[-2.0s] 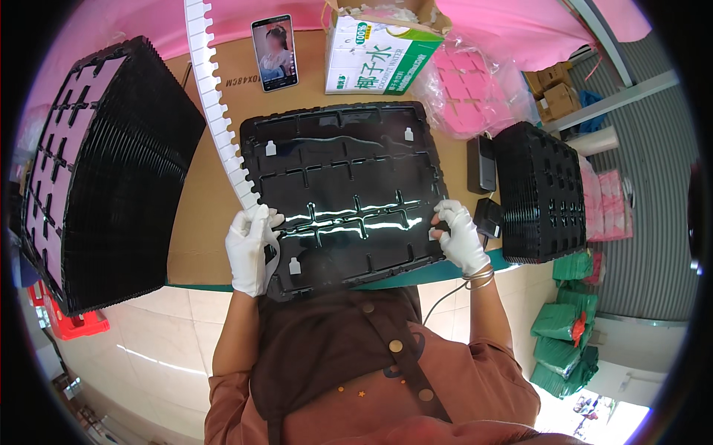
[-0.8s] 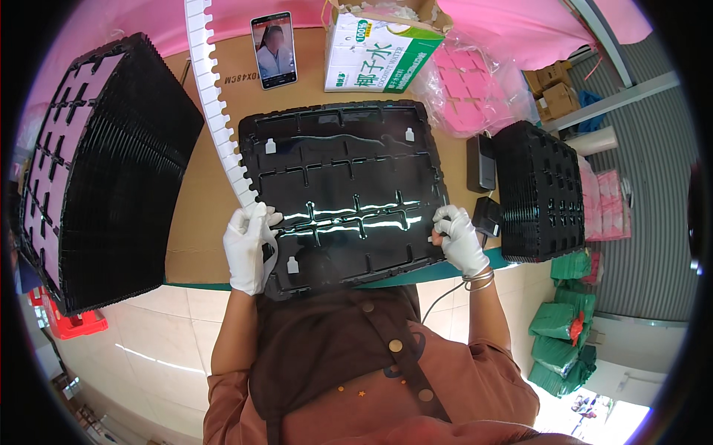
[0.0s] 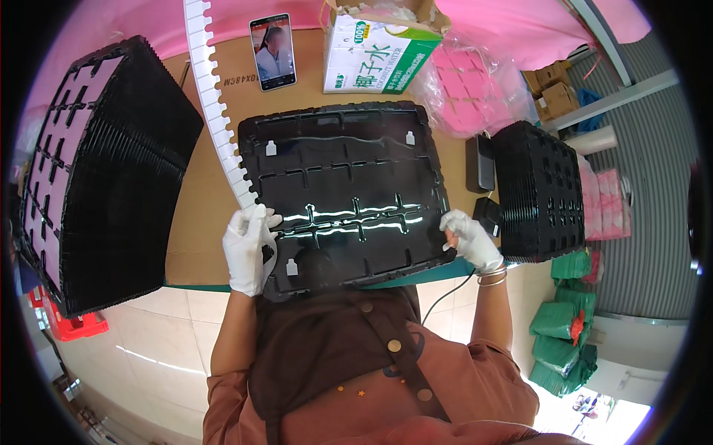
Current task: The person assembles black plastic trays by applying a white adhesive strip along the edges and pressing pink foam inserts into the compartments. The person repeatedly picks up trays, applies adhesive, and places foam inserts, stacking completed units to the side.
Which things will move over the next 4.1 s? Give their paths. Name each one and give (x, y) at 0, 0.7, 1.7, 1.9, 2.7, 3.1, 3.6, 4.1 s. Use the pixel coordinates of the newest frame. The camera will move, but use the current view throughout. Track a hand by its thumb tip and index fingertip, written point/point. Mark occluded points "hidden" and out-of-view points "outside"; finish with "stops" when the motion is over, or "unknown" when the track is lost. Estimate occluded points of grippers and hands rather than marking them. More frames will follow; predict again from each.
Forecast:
long white adhesive tab strip: (212, 111) (209, 75) (215, 87) (216, 88) (234, 82) (240, 79) (240, 80) (238, 88)
left hand: (261, 209)/(264, 210) (261, 211)/(265, 213) (262, 211)/(267, 215) (262, 210)/(267, 214) (268, 207)/(275, 208) (273, 207)/(279, 209) (275, 206)/(281, 212) (271, 203)/(278, 206)
right hand: (450, 248)/(450, 240) (445, 24)/(436, 18) (417, 143)/(416, 140) (423, 142)/(420, 141) (304, 139)/(287, 139) (290, 144)/(289, 137) (301, 148)/(293, 150) (410, 11)/(400, 2)

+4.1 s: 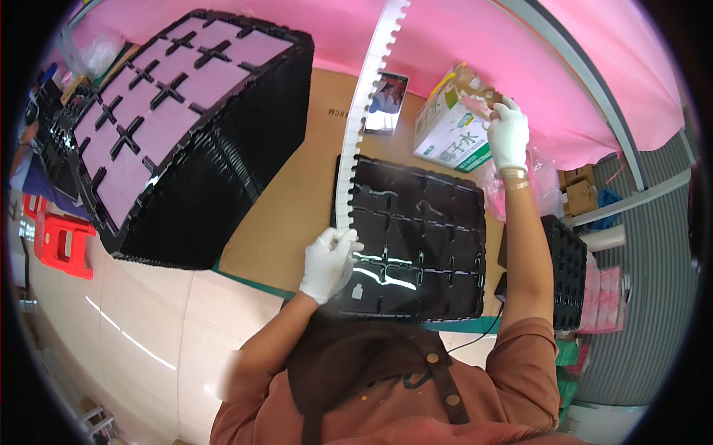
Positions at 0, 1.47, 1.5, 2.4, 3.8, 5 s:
long white adhesive tab strip: (354, 125) (348, 152) stops
right hand: (498, 112)/(493, 102) (364, 292)/(369, 292) (364, 292)/(368, 292) (378, 292)/(362, 293) (363, 297)/(363, 293) (364, 291)/(362, 288)

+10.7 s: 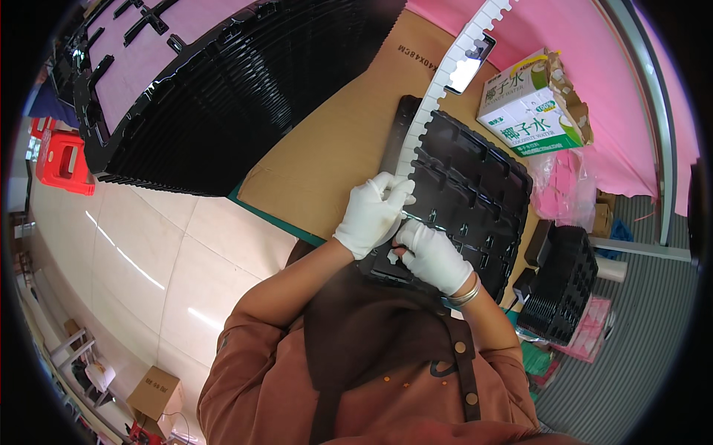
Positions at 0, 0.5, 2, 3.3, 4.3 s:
long white adhesive tab strip: (432, 96) (433, 97) (405, 106) stops
small white adhesive tab: (392, 257) (391, 255) hidden (604, 209) hidden
left hand: (410, 185)/(409, 189) (410, 185)/(408, 189) (332, 188)/(315, 165) (360, 244)/(365, 235) (367, 236)/(370, 227)
right hand: (400, 248)/(400, 248) (394, 249)/(402, 247) (392, 260)/(394, 252) (614, 204)/(617, 206) (396, 254)/(403, 250)

